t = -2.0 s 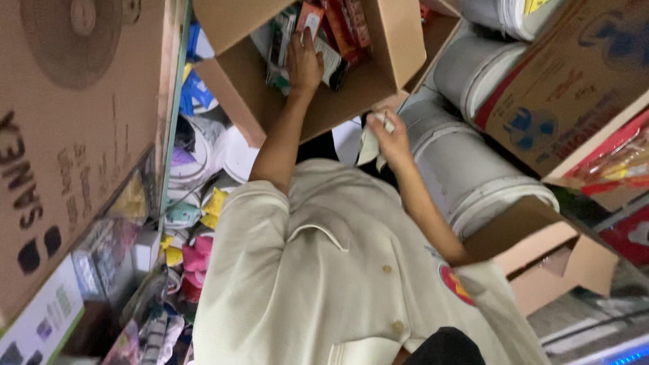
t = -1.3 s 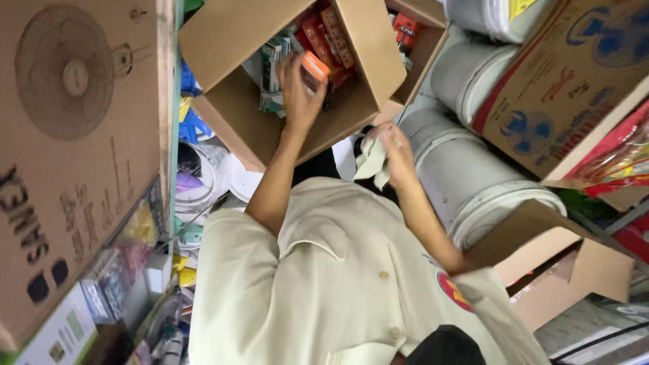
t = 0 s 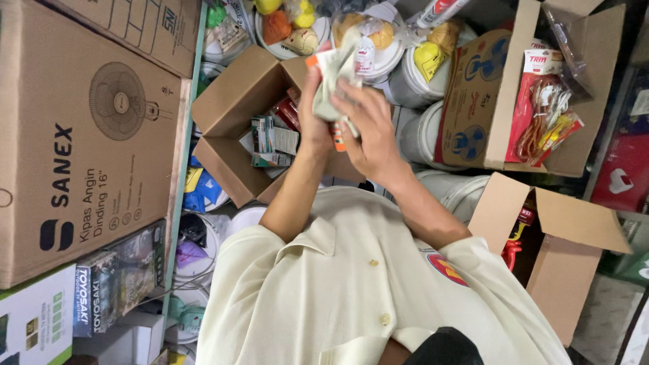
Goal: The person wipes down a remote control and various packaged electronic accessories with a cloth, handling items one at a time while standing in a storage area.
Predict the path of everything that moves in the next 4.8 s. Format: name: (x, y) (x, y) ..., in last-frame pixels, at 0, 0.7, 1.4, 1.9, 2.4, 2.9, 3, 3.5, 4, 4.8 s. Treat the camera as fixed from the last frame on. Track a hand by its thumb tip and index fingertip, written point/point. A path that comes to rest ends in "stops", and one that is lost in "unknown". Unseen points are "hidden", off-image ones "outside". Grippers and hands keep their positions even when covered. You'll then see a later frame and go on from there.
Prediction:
white wiping cloth: (337, 79) (399, 111) (406, 104) (391, 109) (385, 115) (374, 94) (362, 99) (387, 130) (383, 126) (444, 108)
orange remote control box: (329, 101) (334, 101) (338, 83) (351, 86) (352, 94) (364, 116) (345, 102) (351, 102) (341, 101) (354, 108)
left hand: (311, 68)/(334, 52) (319, 58)/(352, 50) (308, 73)/(335, 63) (310, 76)/(340, 64) (306, 81)/(324, 71) (347, 66)/(359, 54) (335, 66)/(345, 56) (340, 73)/(358, 65) (327, 72)/(337, 58) (339, 78)/(350, 59)
right hand: (346, 125)/(339, 101) (423, 112)/(420, 97) (406, 113)/(413, 98) (388, 110)/(407, 90) (383, 99)/(393, 89) (370, 108)/(384, 68) (355, 138)/(361, 87) (377, 140)/(377, 105) (385, 128)/(379, 108) (444, 108)/(443, 94)

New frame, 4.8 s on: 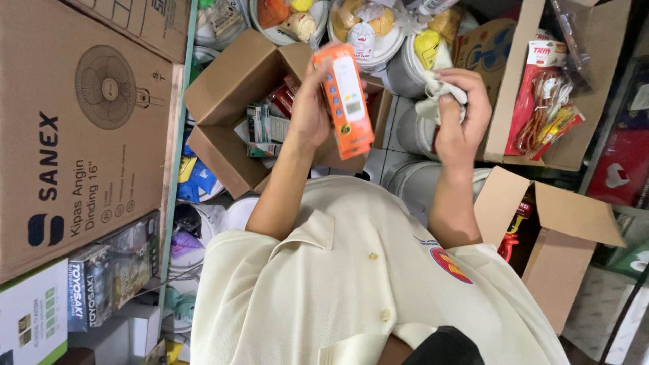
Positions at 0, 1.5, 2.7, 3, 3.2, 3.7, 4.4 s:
white wiping cloth: (440, 97) (395, 134) outside outside outside outside outside
orange remote control box: (346, 100) (380, 89) outside outside hidden hidden hidden
left hand: (329, 69)/(340, 48) (380, 132)/(361, 83) outside outside outside unknown
right hand: (441, 97)/(438, 83) (392, 127)/(394, 96) outside outside outside unknown

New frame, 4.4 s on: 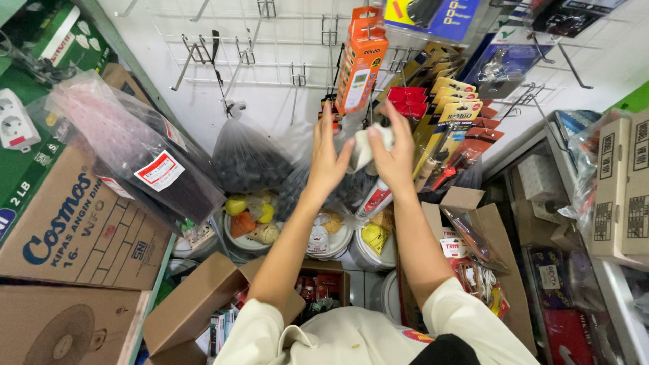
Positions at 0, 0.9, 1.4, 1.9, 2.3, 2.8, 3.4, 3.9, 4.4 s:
white wiping cloth: (369, 145) (320, 329) outside outside outside outside outside outside outside
orange remote control box: hidden hidden hidden outside outside outside (240, 361) outside outside
left hand: (351, 141)/(328, 105) (320, 344)/(318, 320) outside outside outside outside (241, 359)/(231, 354) outside outside
right hand: (374, 132)/(387, 106) (331, 343)/(336, 295) outside outside outside outside outside outside outside

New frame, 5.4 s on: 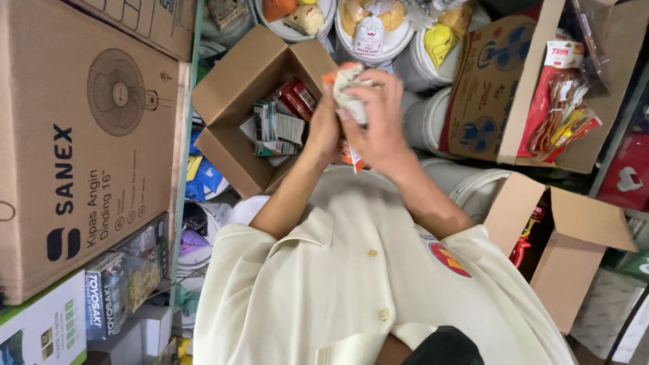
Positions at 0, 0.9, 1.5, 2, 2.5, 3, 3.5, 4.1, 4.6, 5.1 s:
white wiping cloth: (351, 91) (410, 88) (375, 125) (415, 87) (400, 110) (354, 142) (395, 96) (411, 93) (404, 104) (388, 106)
orange remote control box: (345, 117) (327, 104) (347, 108) (357, 98) (344, 93) (349, 94) (357, 135) (355, 130) (365, 122) (361, 121)
left hand: (319, 85)/(349, 77) (310, 63)/(350, 50) (343, 76)/(373, 80) (342, 97)/(362, 89) (330, 86)/(357, 84) (320, 93)/(348, 70) (370, 144)/(377, 99) (357, 145)/(369, 109) (354, 108)/(365, 96) (359, 103)/(370, 86)
right hand: (354, 109)/(364, 88) (393, 90)/(399, 74) (362, 134)/(359, 101) (399, 79)/(417, 61) (389, 117)/(392, 99) (357, 146)/(355, 128) (397, 107)/(388, 92) (412, 107)/(404, 90) (406, 96)/(408, 84) (384, 112)/(388, 98)

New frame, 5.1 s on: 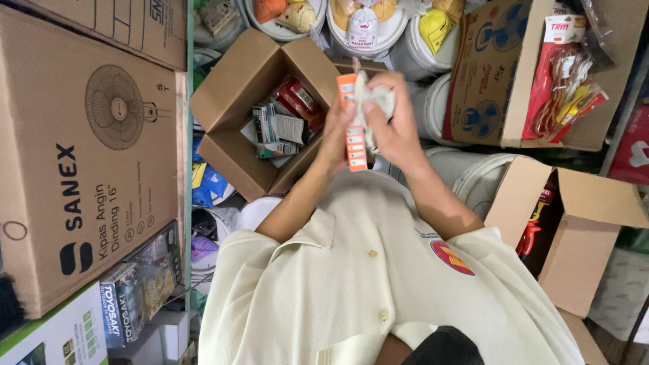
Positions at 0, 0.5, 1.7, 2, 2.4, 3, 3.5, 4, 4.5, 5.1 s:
white wiping cloth: (373, 103) (398, 108) (364, 104) (413, 106) (387, 142) (370, 109) (378, 64) outside outside outside
orange remote control box: (353, 120) (358, 106) (356, 129) (344, 106) (369, 111) (341, 78) (346, 16) outside hidden hidden
left hand: (346, 103)/(357, 84) (369, 130)/(352, 86) (354, 91)/(356, 96) (334, 78)/(336, 90) (359, 80)/(356, 98) (344, 55)/(346, 70) outside outside outside unknown
right hand: (371, 110)/(373, 95) (386, 102)/(391, 95) (367, 117)/(369, 100) (398, 105)/(402, 87) (367, 141)/(370, 111) (355, 108)/(363, 77) (365, 57)/(375, 21) outside outside unknown

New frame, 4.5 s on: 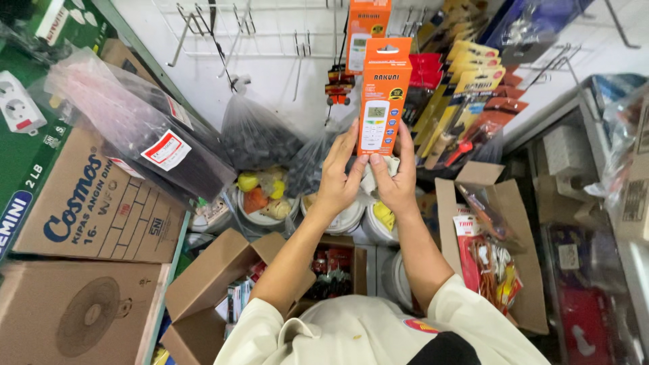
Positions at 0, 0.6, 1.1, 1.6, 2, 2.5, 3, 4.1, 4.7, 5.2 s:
white wiping cloth: (379, 172) (371, 122) (367, 98) (362, 149) (323, 203) (323, 283) outside outside outside outside
orange remote control box: (382, 99) (370, 43) (367, 24) (356, 9) (356, 9) hidden hidden hidden hidden hidden
teal and white accessory pack: (239, 299) (239, 299) (239, 299) (239, 299) (239, 299) (239, 299) (239, 299) (239, 299) outside outside
left hand: (365, 156)/(356, 121) (359, 106)/(344, 66) (358, 80)/(344, 45) (350, 146)/(346, 123) (326, 204)/(321, 184) (311, 293)/(308, 265) outside/(322, 357) outside outside outside
right hand: (374, 155)/(397, 121) (366, 102)/(387, 66) (364, 78)/(384, 43) (369, 131)/(369, 114) (342, 200)/(333, 176) (334, 286)/(337, 269) outside/(337, 359) outside outside outside

